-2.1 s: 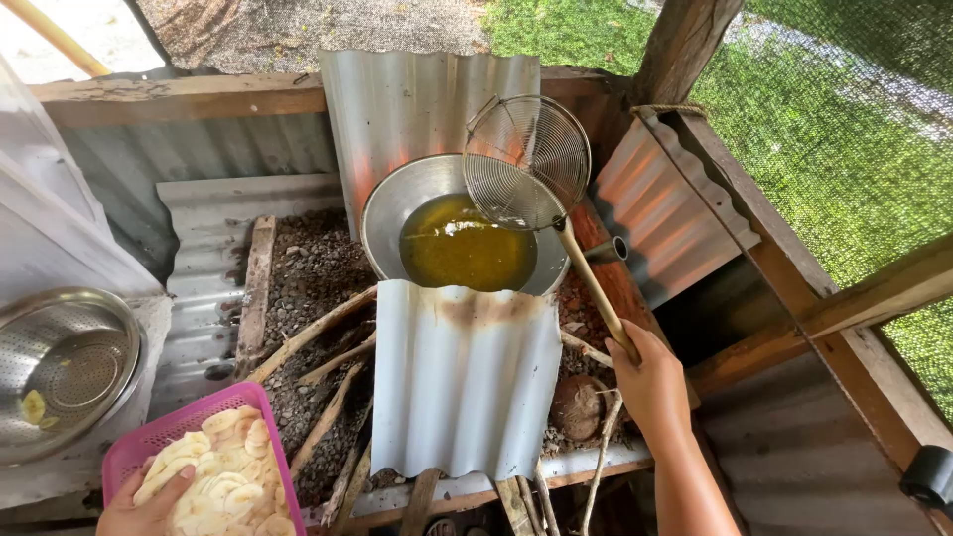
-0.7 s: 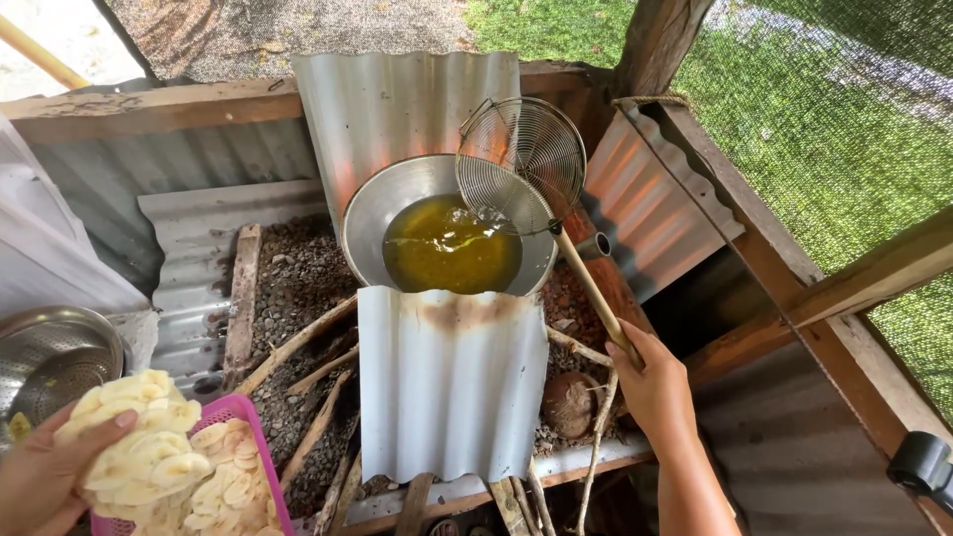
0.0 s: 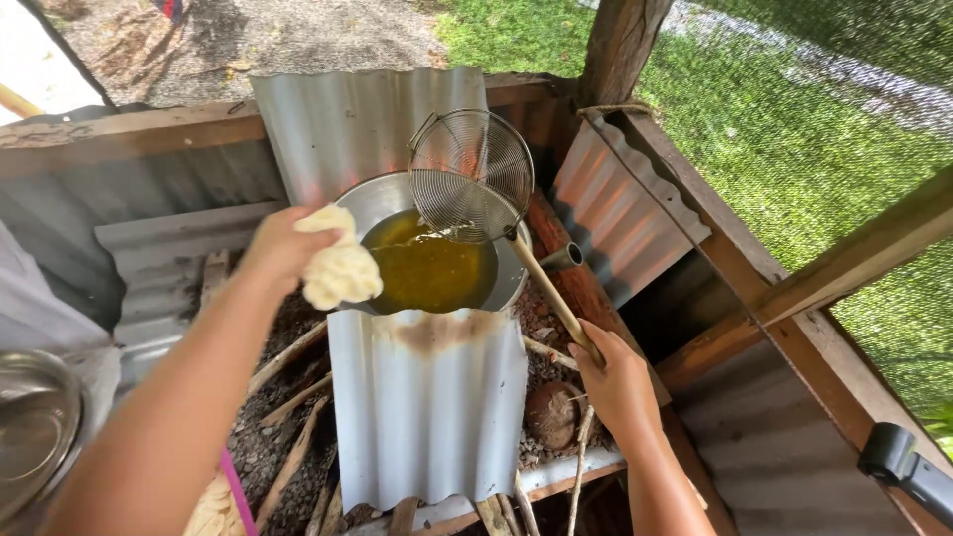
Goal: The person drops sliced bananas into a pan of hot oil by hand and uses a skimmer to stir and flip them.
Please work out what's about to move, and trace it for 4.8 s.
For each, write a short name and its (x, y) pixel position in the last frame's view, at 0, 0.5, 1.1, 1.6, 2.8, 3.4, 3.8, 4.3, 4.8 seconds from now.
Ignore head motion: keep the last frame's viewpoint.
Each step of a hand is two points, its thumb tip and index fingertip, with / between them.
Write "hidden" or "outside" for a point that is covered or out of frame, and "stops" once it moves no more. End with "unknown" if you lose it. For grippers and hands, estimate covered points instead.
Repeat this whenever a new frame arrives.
wire skimmer with bamboo handle: (512, 235) (502, 249) (491, 244) (473, 263) (450, 262) (485, 245) (472, 241) (466, 247) (467, 265)
handful of banana slices: (340, 265) (402, 265) (423, 263) (419, 261) (412, 262) (422, 248) (416, 265) (423, 259) (414, 263)
left hand: (342, 232)/(335, 217) (387, 229)/(388, 213) (375, 219)/(367, 199) (370, 210)/(364, 178) (514, 329)/(527, 308) (534, 329)/(542, 307) (523, 321)/(531, 297) (525, 327)/(540, 304) (548, 330)/(556, 302)
right hand: (572, 347)/(582, 321) (567, 342)/(575, 313) (570, 312)/(558, 283) (557, 324)/(543, 297) (527, 322)/(525, 307) (547, 311)/(545, 293) (534, 301)/(534, 284) (540, 317)/(535, 290) (562, 330)/(547, 297)

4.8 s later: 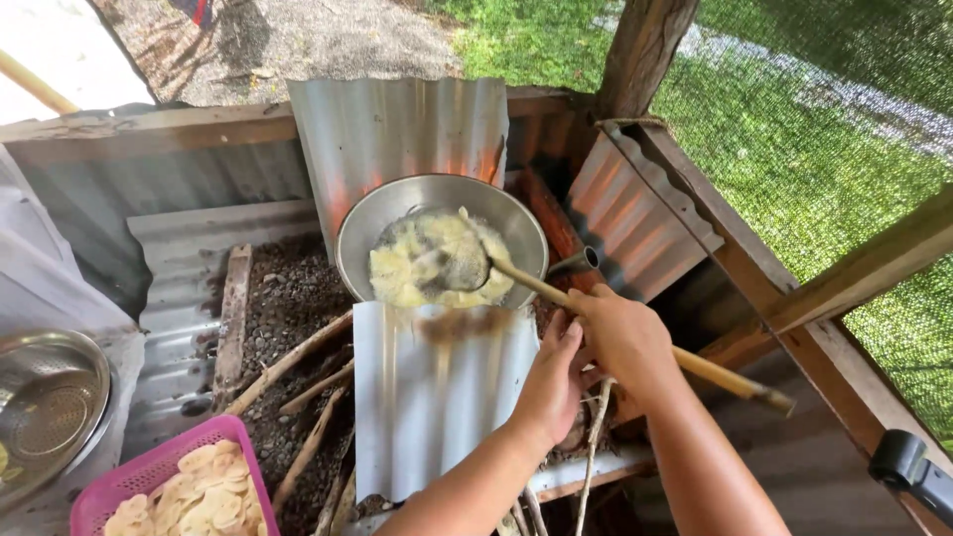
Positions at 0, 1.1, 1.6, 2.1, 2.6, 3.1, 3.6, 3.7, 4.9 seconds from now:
wire skimmer with bamboo handle: (493, 262) (499, 245) (486, 247) (488, 255) (497, 243) (525, 247) (498, 255) (493, 261) (496, 247)
handful of banana slices: (436, 262) (431, 264) (450, 254) (440, 260) (446, 266) (474, 268) hidden hidden hidden
handful of banana slices: hidden (182, 503) (198, 503) (212, 503) (173, 469) (418, 261) (452, 248) hidden hidden
left hand: (572, 324)/(578, 300) (182, 485)/(172, 471) unknown
right hand: (584, 326)/(570, 295) (569, 293)/(558, 276) (559, 305)/(551, 281) (564, 305)/(553, 283) (569, 307)/(565, 284) (593, 315)/(592, 291) (569, 317)/(565, 293) (566, 315)/(559, 293) (566, 303)/(557, 292)

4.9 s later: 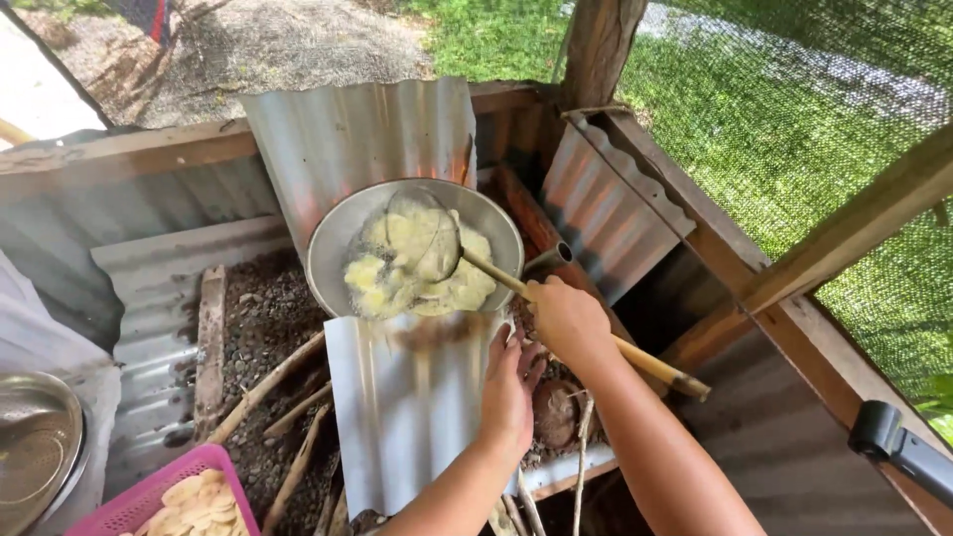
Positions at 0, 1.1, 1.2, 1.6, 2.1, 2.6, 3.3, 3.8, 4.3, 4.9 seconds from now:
wire skimmer with bamboo handle: (465, 253) (478, 241) (471, 241) (484, 224) (468, 248) (455, 253) (493, 266) (472, 256) stops
left hand: (512, 340)/(511, 321) (516, 319)/(518, 296) (516, 318)/(521, 295) (524, 323)/(531, 302) (516, 322)/(530, 302) (518, 321)/(534, 300) (577, 328)/(577, 295) (555, 327)/(558, 298) (542, 320)/(547, 297) (550, 318)/(548, 293)
right hand: (539, 305)/(530, 294) (534, 297)/(535, 281) (539, 295)/(537, 281) (545, 285)/(543, 269) (534, 303)/(532, 282) (539, 310)/(533, 291) (581, 315)/(571, 293) (555, 317)/(542, 289) stops

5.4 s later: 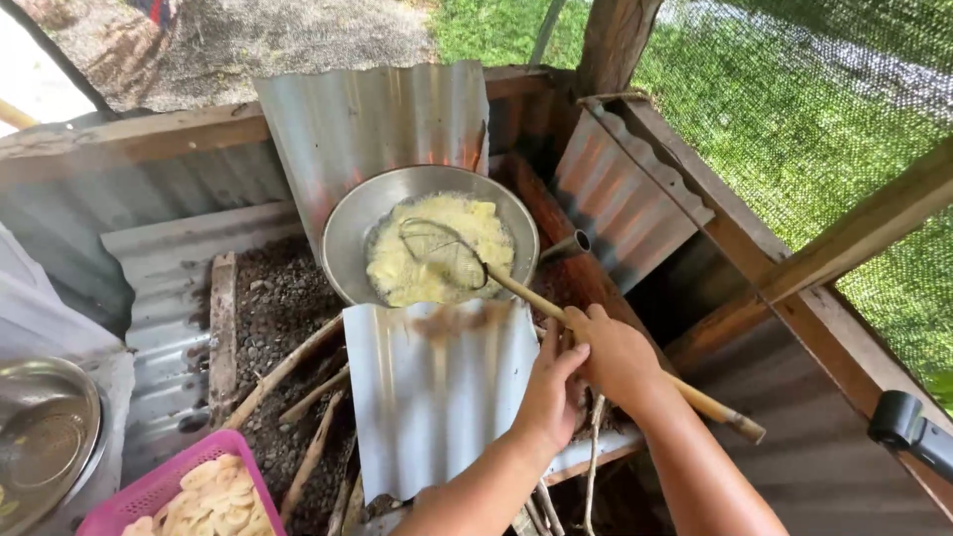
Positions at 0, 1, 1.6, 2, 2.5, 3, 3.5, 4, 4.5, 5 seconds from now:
wire skimmer with bamboo handle: (490, 271) (493, 222) (488, 253) (478, 261) (488, 250) (486, 252) (504, 250) (508, 243) (515, 244) (527, 231)
left hand: (583, 353)/(561, 318) (557, 326)/(543, 300) (567, 340)/(554, 324) (566, 341)/(562, 318) (573, 336)/(560, 311) (579, 343)/(567, 315) (572, 345)/(562, 323) (579, 358)/(581, 335) (431, 272)/(429, 265) (445, 225)/(438, 230)
right hand: (577, 356)/(568, 317) (570, 298)/(560, 270) (572, 346)/(554, 294) (571, 342)/(553, 304) (572, 321)/(562, 290) (571, 316)/(561, 290) (584, 314)/(578, 297) (585, 317)/(578, 294) (605, 323)/(597, 308) (615, 323)/(604, 305)

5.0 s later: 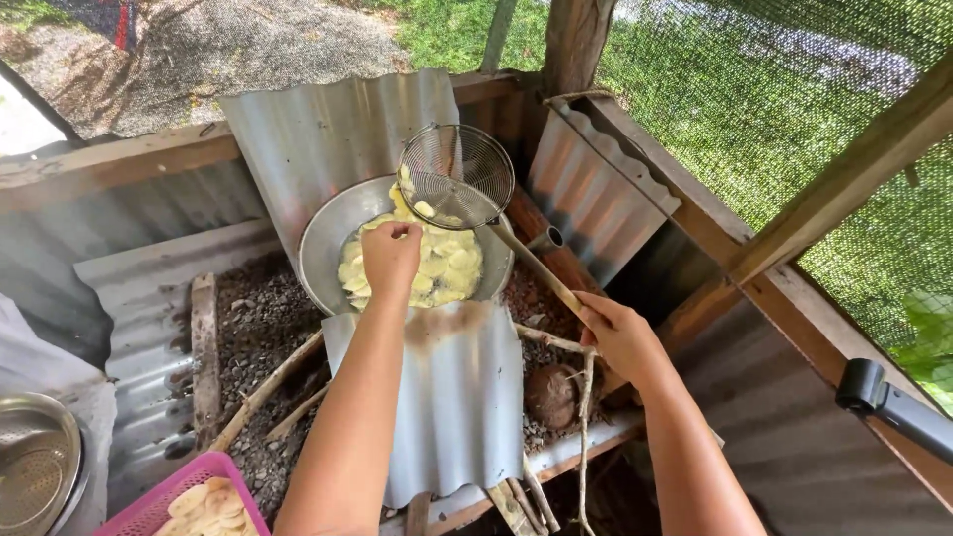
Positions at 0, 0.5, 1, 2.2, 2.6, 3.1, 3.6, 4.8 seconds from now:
wire skimmer with bamboo handle: (496, 228) (493, 227) (477, 246) (432, 251) (447, 239) (473, 206) (482, 235) (468, 240)
left hand: (416, 227)/(410, 232) (400, 236)/(395, 239) (357, 239)/(357, 216) (332, 300)/(322, 295) (321, 318)/(307, 306) (333, 320)/(323, 301) (333, 350)/(304, 324) (354, 357)/(344, 337)
right hand: (586, 311)/(576, 295) (583, 309)/(575, 292) (563, 304)/(556, 283) (512, 290)/(500, 283) (530, 277)/(511, 268) (534, 261)/(526, 252) (557, 287)/(541, 265) (552, 311)/(535, 281)

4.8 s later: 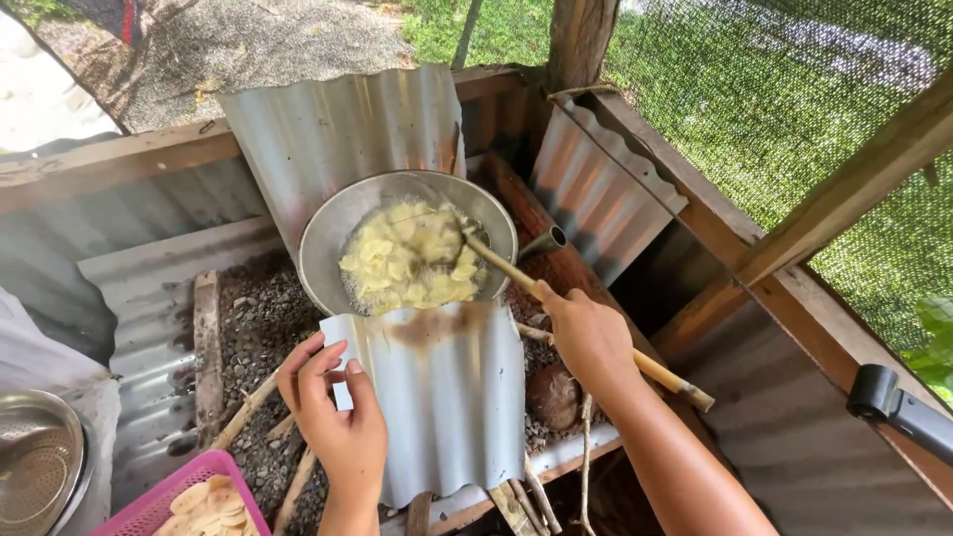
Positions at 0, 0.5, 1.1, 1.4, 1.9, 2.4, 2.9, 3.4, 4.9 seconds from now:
wire skimmer with bamboo handle: (471, 241) (482, 219) (482, 241) (484, 236) (459, 260) (474, 237) (466, 255) (467, 261) (452, 237)
left hand: (353, 364)/(343, 343) (399, 361)/(398, 345) (374, 369)/(371, 353) (369, 373)/(366, 358) (429, 369)/(430, 355) (450, 380)/(452, 365) (534, 354)/(527, 328) (554, 294)/(564, 281) (507, 295)/(505, 277)
right hand: (557, 314)/(539, 283) (567, 283)/(559, 262) (564, 310)/(549, 285) (563, 316)/(546, 289) (547, 309)/(531, 287) (547, 303)/(525, 273) (566, 307)/(548, 288) (569, 305)/(560, 298) (528, 298)/(514, 270)

